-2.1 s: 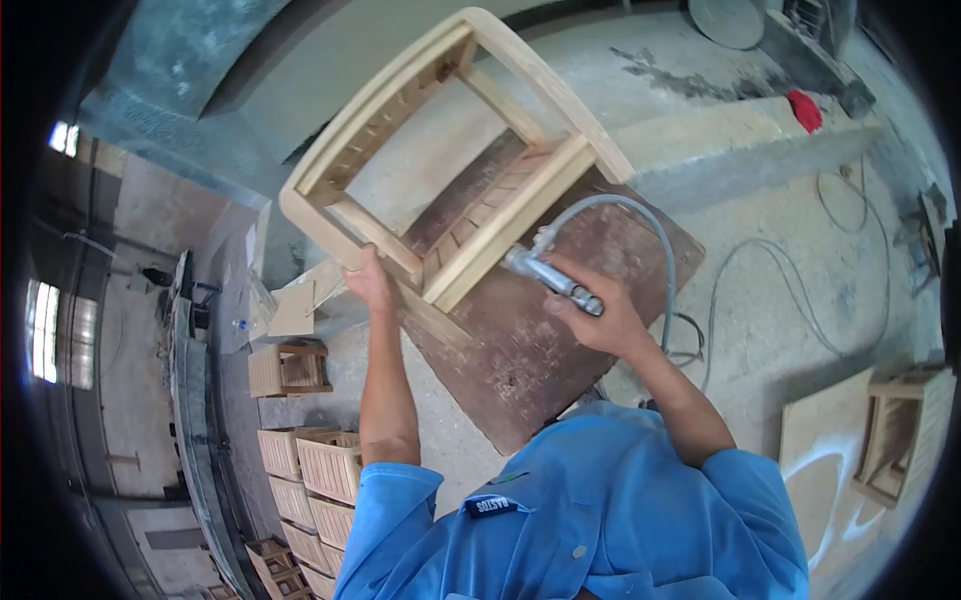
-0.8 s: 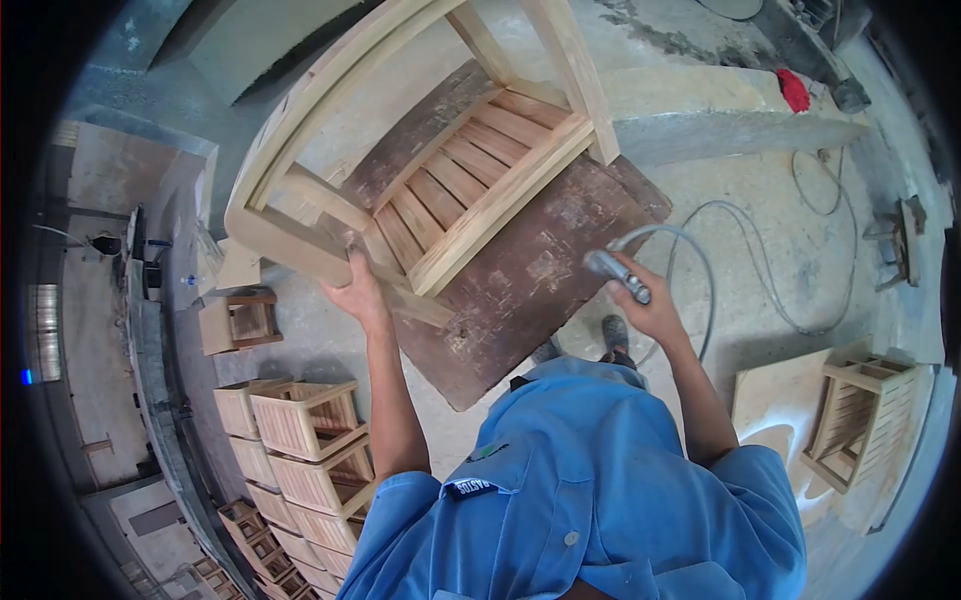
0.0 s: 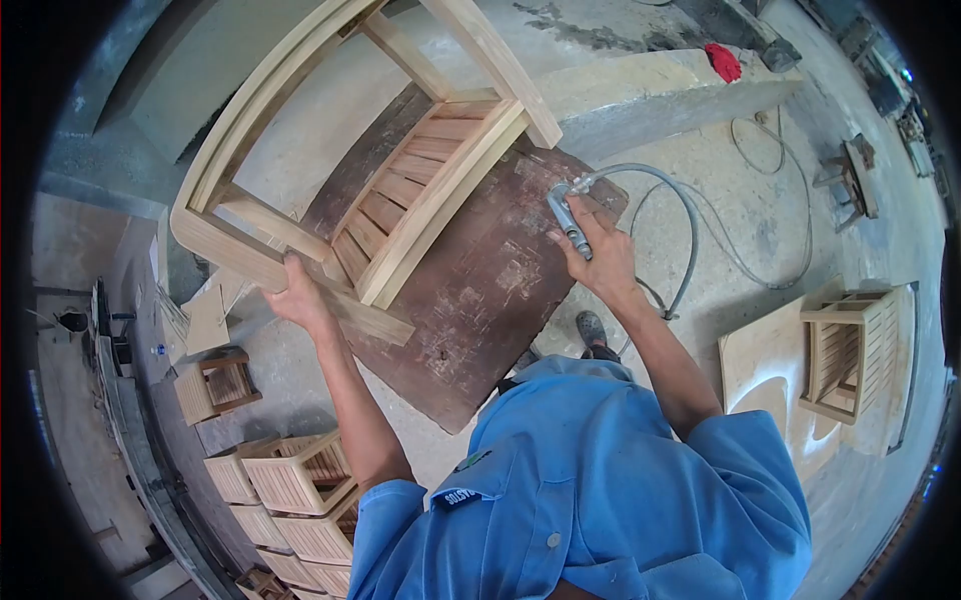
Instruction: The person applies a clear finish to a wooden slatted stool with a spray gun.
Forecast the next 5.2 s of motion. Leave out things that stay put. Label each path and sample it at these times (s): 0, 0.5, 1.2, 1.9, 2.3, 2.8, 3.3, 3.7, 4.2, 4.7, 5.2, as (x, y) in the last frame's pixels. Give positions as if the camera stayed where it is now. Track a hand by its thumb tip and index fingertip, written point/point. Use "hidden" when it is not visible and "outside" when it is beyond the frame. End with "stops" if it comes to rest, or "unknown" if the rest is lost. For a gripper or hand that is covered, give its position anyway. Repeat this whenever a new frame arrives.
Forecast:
wooden slatted stool: (368, 157) (309, 190) (285, 207) (351, 197) (413, 232) (420, 236) (471, 245) (448, 243) (450, 253) (453, 268) (453, 268)
silver spray gun with hose: (569, 222) (546, 206) (458, 96) (547, 264) (502, 342) (554, 444) (789, 440) (800, 422) (835, 328) (729, 316) (628, 360)
worn brown turntable board: (458, 255) (458, 255) (421, 251) (444, 281) (467, 297) (450, 337) (533, 282) (533, 250) (525, 244) (505, 242) (505, 242)
left hand: (291, 255)/(276, 255) (289, 255)/(275, 261) (311, 269)/(288, 280) (360, 295)/(337, 296) (378, 325)/(361, 320) (440, 399)/(441, 394) (519, 404)/(505, 370) (466, 416)/(469, 378) (477, 430)/(475, 398) (486, 489)/(481, 471) (477, 465)/(444, 446)
right hand: (560, 236)/(574, 200) (535, 224)/(547, 183) (446, 129)/(449, 67) (540, 284)/(544, 247) (519, 372)/(496, 319) (569, 465)/(540, 430) (786, 466)/(784, 426) (806, 444)/(794, 399) (849, 356)/(826, 304) (730, 328)/(719, 303) (637, 373)/(622, 339)

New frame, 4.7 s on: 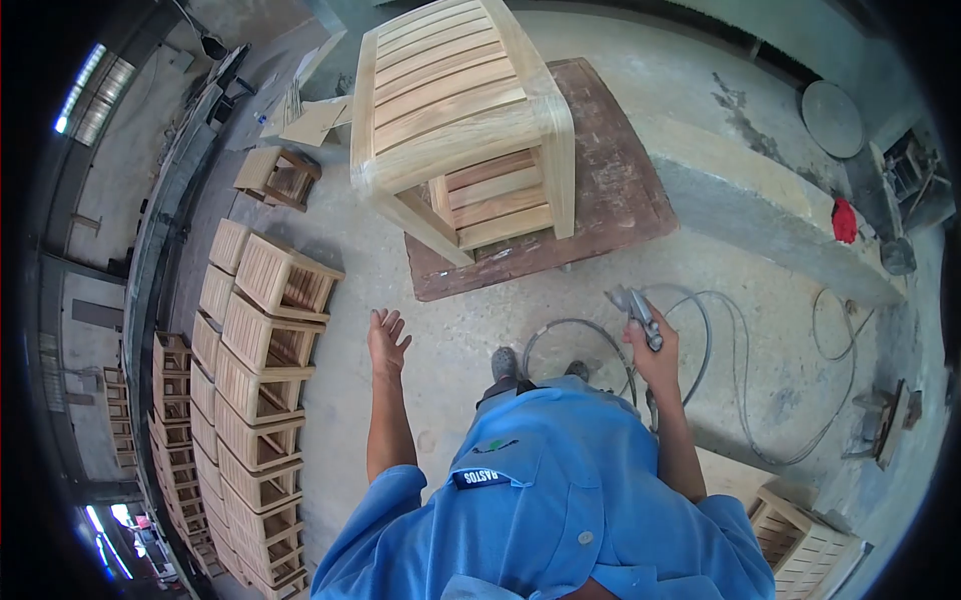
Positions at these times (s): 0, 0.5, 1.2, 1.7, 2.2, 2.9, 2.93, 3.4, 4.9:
wooden slatted stool: (466, 132) (466, 132) (466, 132) (466, 132) (466, 132) (456, 126) (459, 122) (437, 80) (409, 19)
silver spray gun with hose: (638, 315) (517, 253) (538, 261) (539, 236) (550, 259) (510, 266) (511, 266) (538, 226) (397, 105)
worn brown turntable board: (533, 180) (533, 180) (533, 180) (533, 180) (533, 180) (513, 196) (517, 196) (517, 180) (517, 180)
left hand: (374, 310)/(386, 309) (376, 241)/(374, 231) (298, 263)/(304, 260) (290, 299)/(296, 295) (349, 245)/(346, 238) (425, 225)/(420, 208) (427, 225)/(421, 206) (369, 92)/(373, 94) (350, 25)/(355, 38)
right hand: (631, 324)/(637, 299) (515, 265)/(525, 237) (540, 271)/(536, 260) (538, 241)/(534, 252) (544, 274)/(547, 249) (499, 278)/(521, 254) (500, 277)/(523, 254) (520, 245)/(545, 221) (381, 121)/(408, 92)

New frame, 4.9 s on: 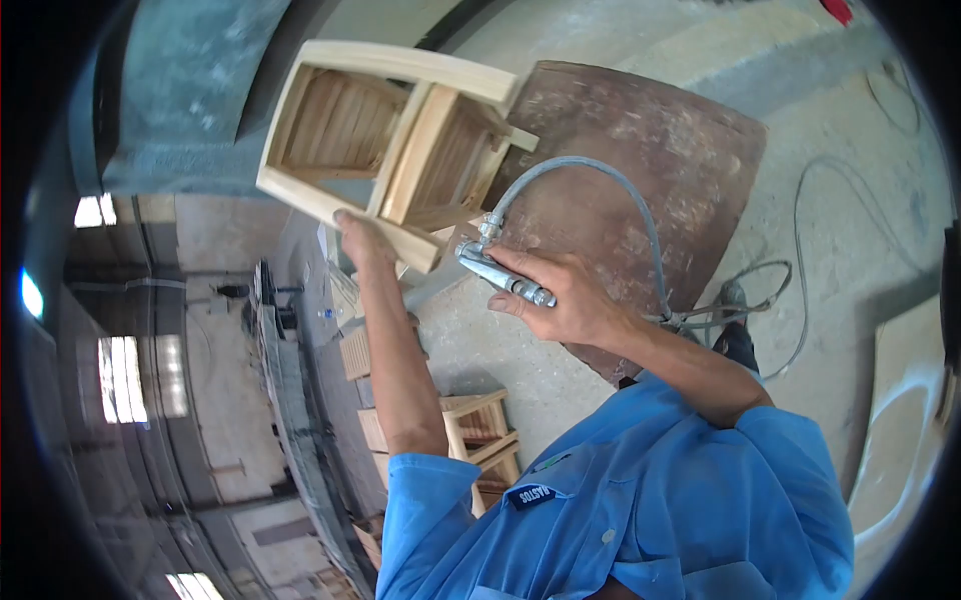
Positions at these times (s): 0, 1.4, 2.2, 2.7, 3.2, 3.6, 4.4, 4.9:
wooden slatted stool: (387, 150) (396, 153) (392, 154) (391, 147) (392, 141) (396, 135) (402, 127) (409, 122)
silver spray gun with hose: (500, 273) (583, 179) (534, 199) (550, 163) (545, 182) (548, 206) (583, 161) (615, 58)
left hand: (338, 205)/(356, 210) (332, 200)/(342, 211) (335, 201)/(345, 212) (334, 202)/(348, 211) (336, 198)/(350, 206) (338, 193)/(351, 202) (340, 187)/(353, 192) (375, 194)/(376, 197)
right hand: (499, 306)/(497, 247) (573, 193)/(578, 170) (527, 206)/(533, 190) (541, 168)/(549, 154) (537, 185)/(545, 173) (538, 211)/(542, 201) (577, 171)/(587, 149) (601, 71)/(603, 52)

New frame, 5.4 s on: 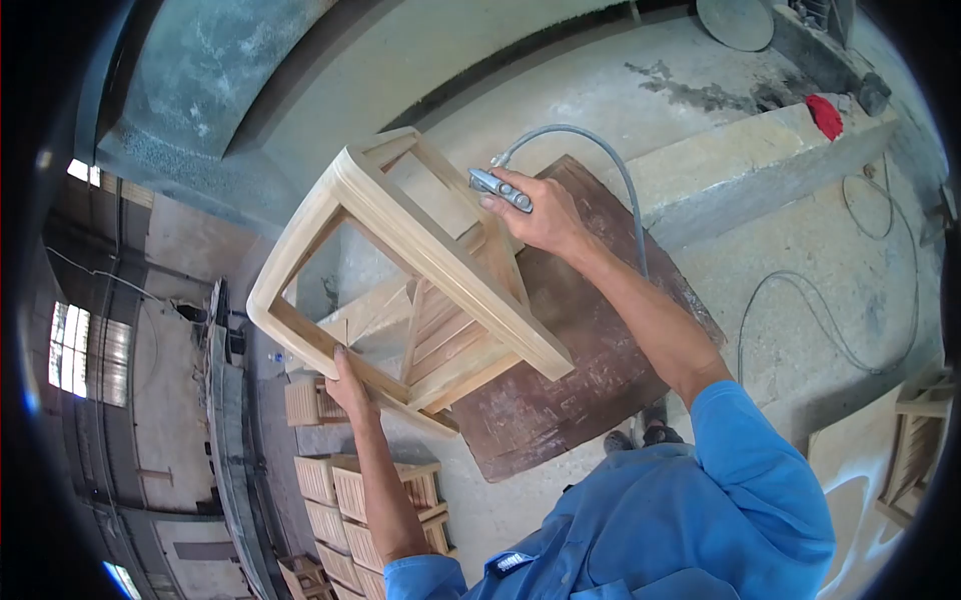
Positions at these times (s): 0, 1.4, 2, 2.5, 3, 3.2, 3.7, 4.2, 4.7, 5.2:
wooden slatted stool: (405, 285) (450, 313) (442, 288) (452, 267) (455, 275) (451, 283) (440, 290) stops
silver spray gun with hose: (499, 187) (648, 461) (540, 480) (724, 386) (689, 381) (688, 382) (621, 334) (485, 397) (460, 389) (564, 384)
worn brown turntable board: (553, 322) (556, 333) (566, 330) (571, 332) (568, 341) (567, 344) (556, 349) stops
left hand: (341, 351)/(342, 349) (482, 443)/(465, 436) (559, 466)/(555, 469) (529, 460)/(511, 463) (536, 471)/(518, 469) (526, 489)/(513, 497) (469, 506)/(475, 511) (404, 456)/(408, 452) (348, 452)/(346, 443) (366, 381)/(368, 374)
right hand: (489, 203)/(495, 174) (644, 478)/(646, 452) (558, 505)/(540, 456) (719, 423)/(720, 356) (686, 396)/(689, 365) (682, 391)/(682, 366) (614, 348)/(617, 323) (483, 408)/(484, 387) (468, 398)/(462, 395) (558, 390)/(563, 390)

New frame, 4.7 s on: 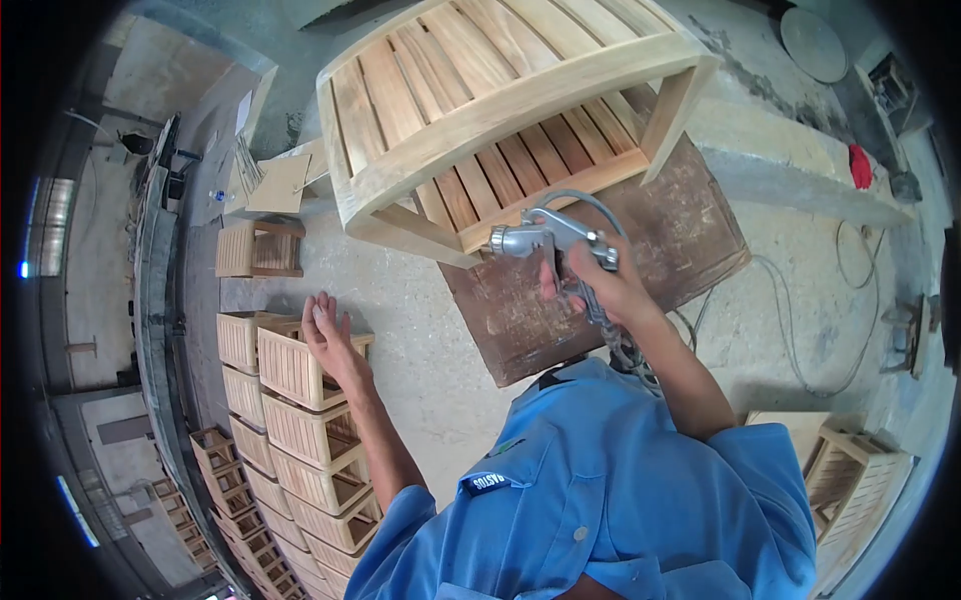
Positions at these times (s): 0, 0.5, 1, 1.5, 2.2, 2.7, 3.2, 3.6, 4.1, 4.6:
wooden slatted stool: (503, 127) (520, 115) (512, 94) (512, 88) (514, 86) (502, 89) (491, 109) (485, 120) (554, 112) (667, 149)
silver spray gun with hose: (553, 237) (615, 272) (601, 289) (730, 246) (498, 85) (584, 194) (661, 237) (465, 111) (802, 270) (885, 309)
worn brown turntable board: (583, 240) (583, 240) (583, 240) (583, 240) (583, 240) (583, 240) (571, 232) stops
left hand: (319, 310)/(312, 297) (370, 207)/(367, 201) (321, 81)/(322, 101) (321, 81)/(327, 96) (335, 112)/(338, 118) (360, 159)/(358, 153) (381, 177)/(378, 169) (555, 316)/(537, 291) (578, 368)/(556, 338) (583, 385)/(562, 372)
right hand: (568, 251)/(547, 247) (611, 277)/(608, 278) (605, 308)/(603, 272) (724, 254)/(727, 238) (496, 90)/(487, 104) (581, 199)/(578, 204) (665, 288)/(649, 216) (434, 150)/(448, 106) (805, 313)/(793, 225) (880, 342)/(880, 276)

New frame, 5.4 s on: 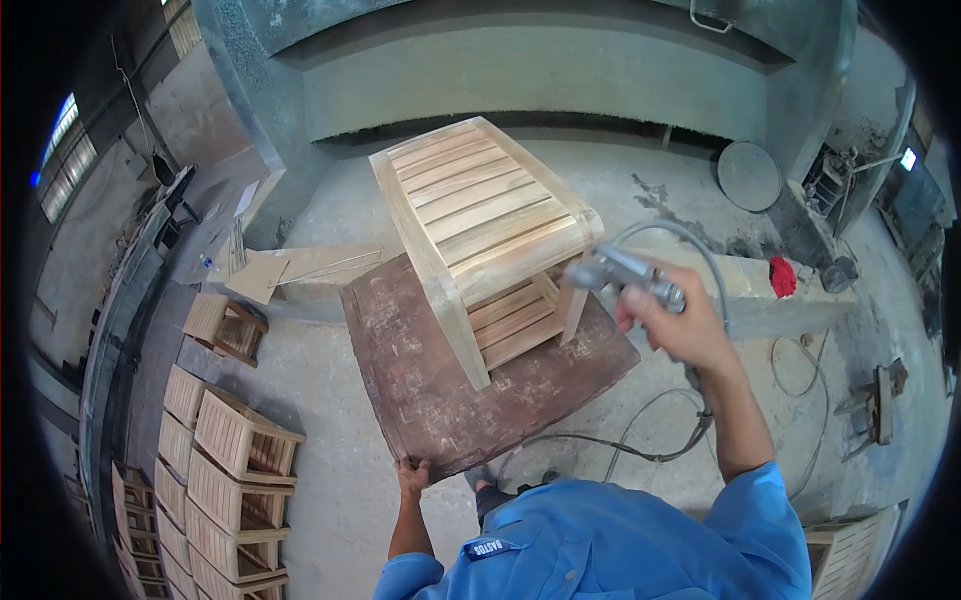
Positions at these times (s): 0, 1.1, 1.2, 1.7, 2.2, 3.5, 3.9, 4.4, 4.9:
silver spray gun with hose: (626, 276) (530, 179) (577, 173) (676, 341) (622, 346) (639, 382) (586, 407) (664, 380) (646, 404)
left hand: (428, 463)/(412, 458) (422, 458)/(397, 451) (423, 457)/(397, 452) (417, 438)/(402, 438) (422, 501)/(404, 503) (469, 315)/(453, 300) (469, 320)/(451, 302) (474, 324)/(457, 306) (464, 326)/(450, 311)
right hand: (632, 285)/(619, 276) (516, 188)/(529, 198) (561, 184)/(571, 196) (684, 340)/(669, 333) (640, 347)/(614, 349) (635, 388)/(639, 372) (583, 420)/(587, 396) (665, 403)/(658, 365) (644, 426)/(654, 384)

